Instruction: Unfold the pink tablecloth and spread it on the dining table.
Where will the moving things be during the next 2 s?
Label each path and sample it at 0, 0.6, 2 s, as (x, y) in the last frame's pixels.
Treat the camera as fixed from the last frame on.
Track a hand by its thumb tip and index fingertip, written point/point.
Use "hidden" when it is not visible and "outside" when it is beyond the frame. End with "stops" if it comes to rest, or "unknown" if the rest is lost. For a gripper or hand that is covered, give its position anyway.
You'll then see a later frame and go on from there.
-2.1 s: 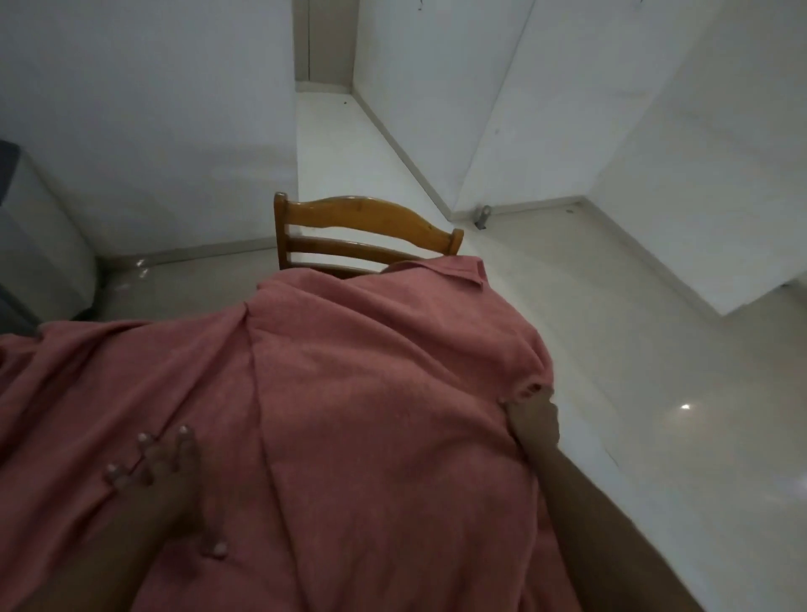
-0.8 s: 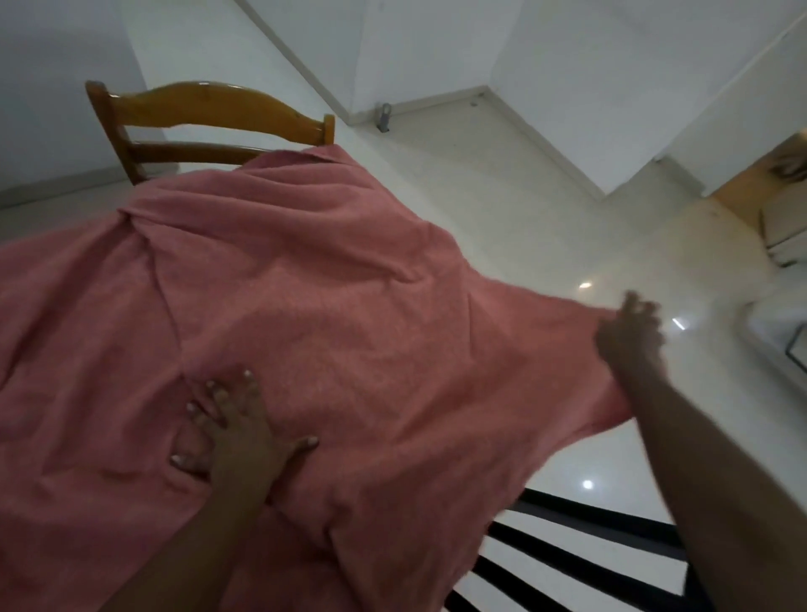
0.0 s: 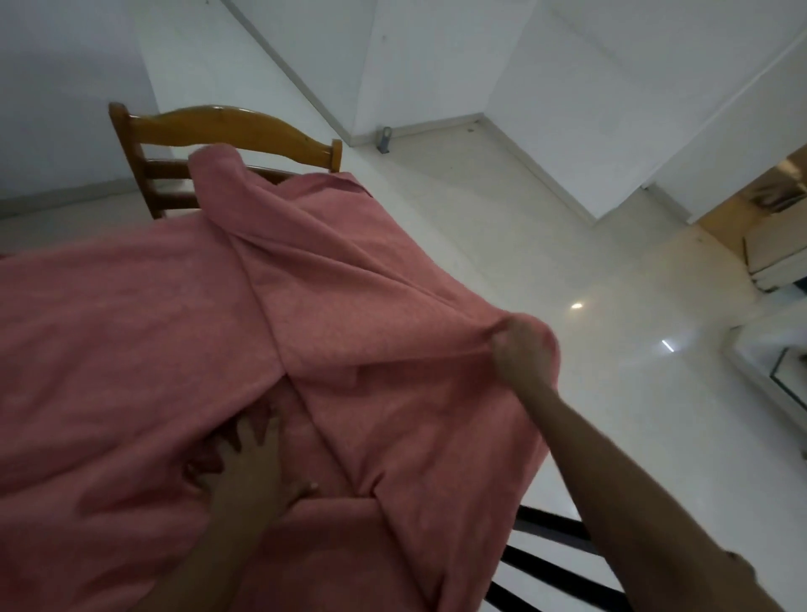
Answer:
pink tablecloth: (246, 391) (203, 391) outside
left hand: (324, 481)/(272, 407) (268, 455)/(254, 435) outside
right hand: (501, 344)/(513, 332) (503, 333)/(511, 314) outside

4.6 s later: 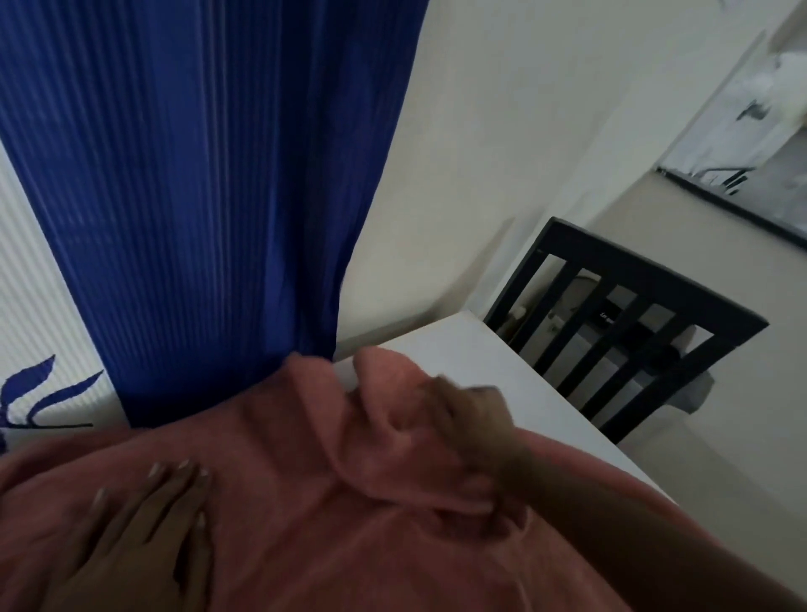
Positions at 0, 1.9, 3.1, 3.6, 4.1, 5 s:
pink tablecloth: (347, 511) (374, 574) outside outside (393, 594) (323, 595)
left hand: (193, 515)/(203, 470) (206, 466)/(173, 425) outside outside/(129, 544) (294, 582)/(252, 504) (140, 497)/(104, 445)
right hand: (424, 388)/(421, 381) (430, 410)/(434, 387) outside/(365, 534) outside/(349, 531) (506, 438)/(524, 409) (427, 351)/(440, 339)

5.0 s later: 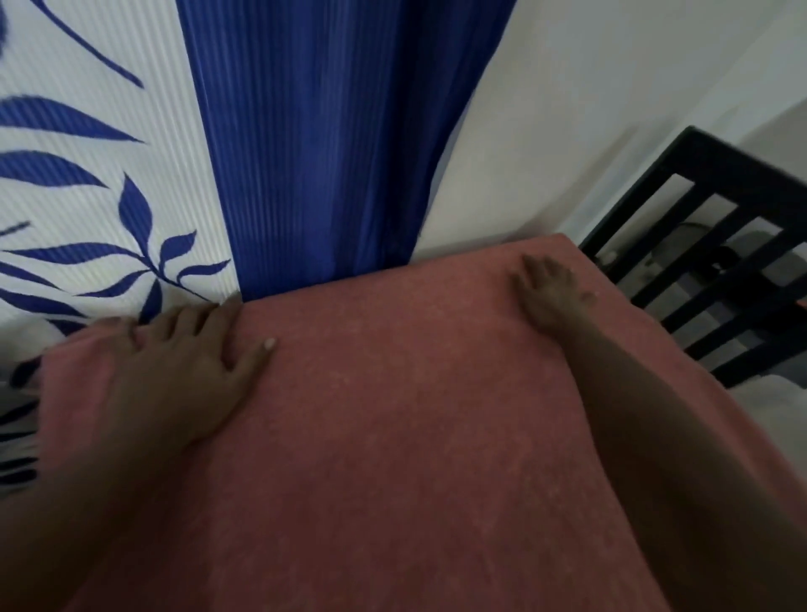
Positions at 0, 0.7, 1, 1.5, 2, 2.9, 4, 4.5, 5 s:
pink tablecloth: (403, 454) (408, 413) (402, 468) outside hidden (559, 594) stops
left hand: (267, 338)/(235, 298) (263, 336)/(234, 307) (263, 343)/(229, 308) outside/(297, 560) unknown
right hand: (516, 265)/(528, 259) (507, 251)/(526, 244) (517, 262)/(513, 271) outside unknown

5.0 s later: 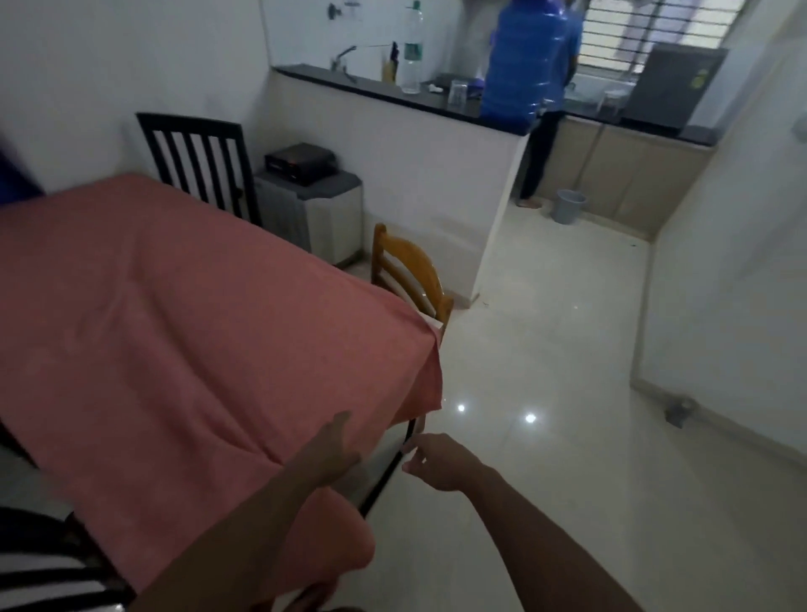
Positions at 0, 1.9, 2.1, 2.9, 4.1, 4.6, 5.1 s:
pink tablecloth: (189, 341) hidden (291, 280) (265, 301) (242, 315) (235, 319) (241, 310)

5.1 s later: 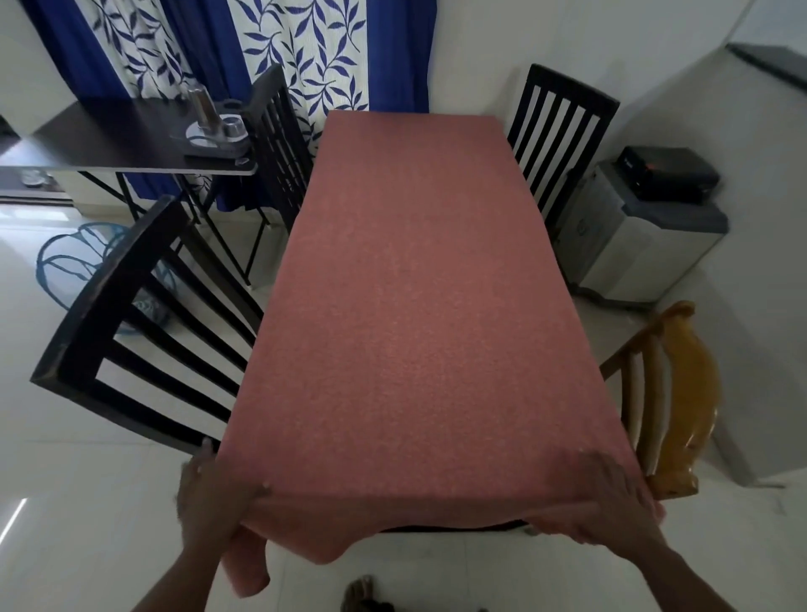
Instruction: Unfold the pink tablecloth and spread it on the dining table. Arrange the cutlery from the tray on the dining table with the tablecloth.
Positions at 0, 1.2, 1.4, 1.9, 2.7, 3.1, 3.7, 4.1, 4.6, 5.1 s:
pink tablecloth: (420, 297) (451, 306) (452, 305) (433, 303) (402, 298) (386, 306) (515, 287) stops
left hand: (268, 489)/(206, 449) (412, 485)/(365, 424) (410, 483)/(366, 436) unknown
right hand: (547, 516)/(591, 448) (628, 452)/(626, 470) (634, 459)/(625, 473) unknown

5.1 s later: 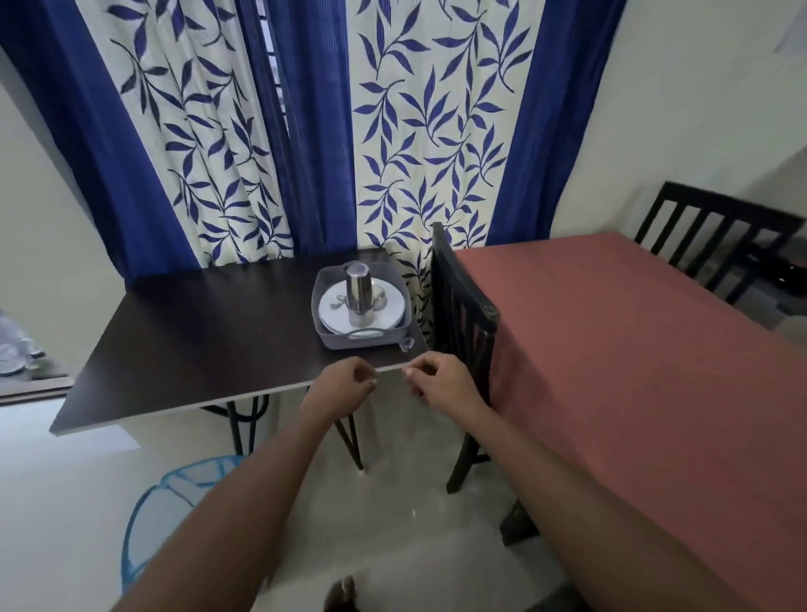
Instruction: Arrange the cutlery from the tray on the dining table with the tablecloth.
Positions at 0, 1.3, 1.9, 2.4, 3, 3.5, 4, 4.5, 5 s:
gray basket tray with plates, cups and spoons: (362, 308) (361, 304) (361, 309) (351, 305) (360, 261) (397, 223) (471, 241) (569, 304) (649, 374)
left hand: (375, 381)/(372, 375) (345, 262)/(348, 262) (359, 264)/(356, 267) (354, 260)/(349, 265) (362, 211)/(360, 218) (399, 159)/(398, 169) (480, 167)/(479, 176) (593, 226)/(591, 236) (706, 311)/(707, 319)
right hand: (408, 372)/(406, 377) (362, 324)/(359, 337) (358, 324)/(352, 325) (353, 318)/(349, 315) (367, 279)/(359, 271) (411, 229)/(400, 238) (485, 243)/(472, 252) (589, 316)/(567, 320) (633, 377)/(620, 378)

